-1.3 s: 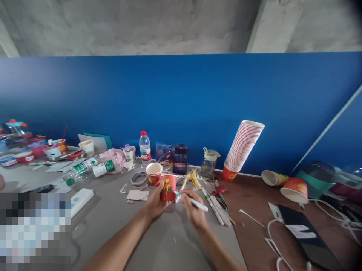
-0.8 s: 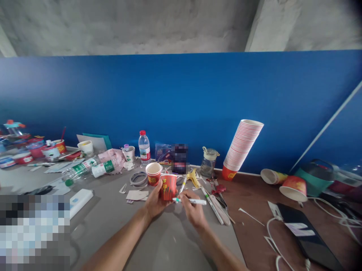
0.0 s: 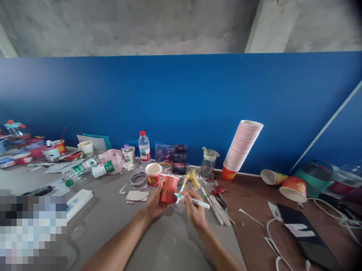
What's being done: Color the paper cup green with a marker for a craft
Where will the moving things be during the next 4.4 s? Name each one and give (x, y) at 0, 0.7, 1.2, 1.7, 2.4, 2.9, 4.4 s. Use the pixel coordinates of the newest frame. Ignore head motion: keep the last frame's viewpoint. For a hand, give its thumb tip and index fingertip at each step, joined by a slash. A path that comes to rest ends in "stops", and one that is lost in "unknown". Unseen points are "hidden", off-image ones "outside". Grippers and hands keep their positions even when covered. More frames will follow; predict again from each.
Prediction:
red paper cup: (169, 189) (169, 190) (169, 189) (170, 188) (189, 181) (182, 188) (176, 183)
white marker with green tip: (193, 201) (190, 197) (197, 194) (182, 197) (203, 188) (197, 189) (178, 203)
left hand: (162, 180)/(173, 185) (164, 181)/(175, 184) (164, 181)/(174, 183) (167, 184)/(173, 182) (166, 182)/(170, 177) (177, 194)/(181, 194) (169, 182)/(179, 183)
right hand: (185, 192)/(180, 198) (184, 191)/(179, 186) (193, 186)/(189, 180) (170, 201)/(177, 189) (193, 191)/(196, 180) (190, 194)/(191, 179) (175, 202)/(169, 192)

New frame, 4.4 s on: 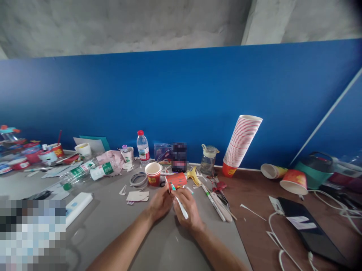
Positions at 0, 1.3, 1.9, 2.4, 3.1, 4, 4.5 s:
white marker with green tip: (179, 202) (185, 199) (186, 197) (189, 197) (184, 199) (185, 198) (177, 205)
right hand: (175, 201)/(169, 192) (180, 198)/(174, 189) (183, 195)/(177, 187) (183, 195)/(177, 187) (181, 197)/(174, 189) (181, 197)/(175, 189) (175, 202)/(169, 194)

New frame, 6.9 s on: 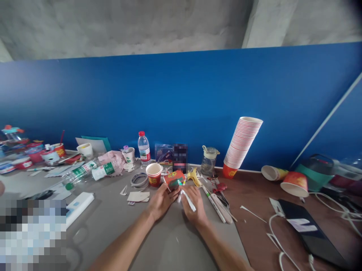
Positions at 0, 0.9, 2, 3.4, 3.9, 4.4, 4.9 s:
white marker with green tip: (187, 197) (188, 196) (192, 194) (181, 200) (180, 202) (187, 196) (181, 199)
right hand: (182, 195)/(176, 189) (184, 194)/(179, 187) (186, 192)/(180, 185) (179, 198)/(173, 191) (176, 202)/(169, 196) (183, 195)/(178, 187) (179, 198)/(173, 190)

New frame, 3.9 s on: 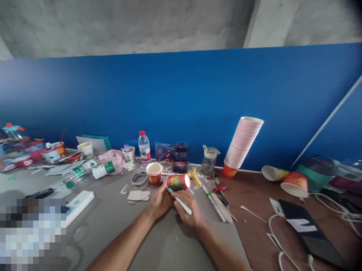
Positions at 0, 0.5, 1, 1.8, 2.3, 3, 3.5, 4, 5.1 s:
white marker with green tip: (180, 202) (188, 196) (181, 199) (182, 199) (191, 194) (189, 194) (192, 194) (185, 198) (186, 197)
left hand: (168, 181)/(177, 182) (168, 183)/(174, 182) (170, 184)/(172, 183) (173, 185)/(172, 186) (173, 185)/(173, 184) (174, 185)/(174, 186) (175, 186)/(175, 186) (174, 186)/(175, 185) (170, 184)/(171, 184)
right hand: (176, 201)/(170, 196) (183, 194)/(178, 187) (180, 197)/(173, 189) (181, 196)/(175, 189) (185, 191)/(180, 184) (185, 192)/(180, 185) (185, 191)/(180, 186) (182, 194)/(177, 190) (180, 195)/(175, 192)

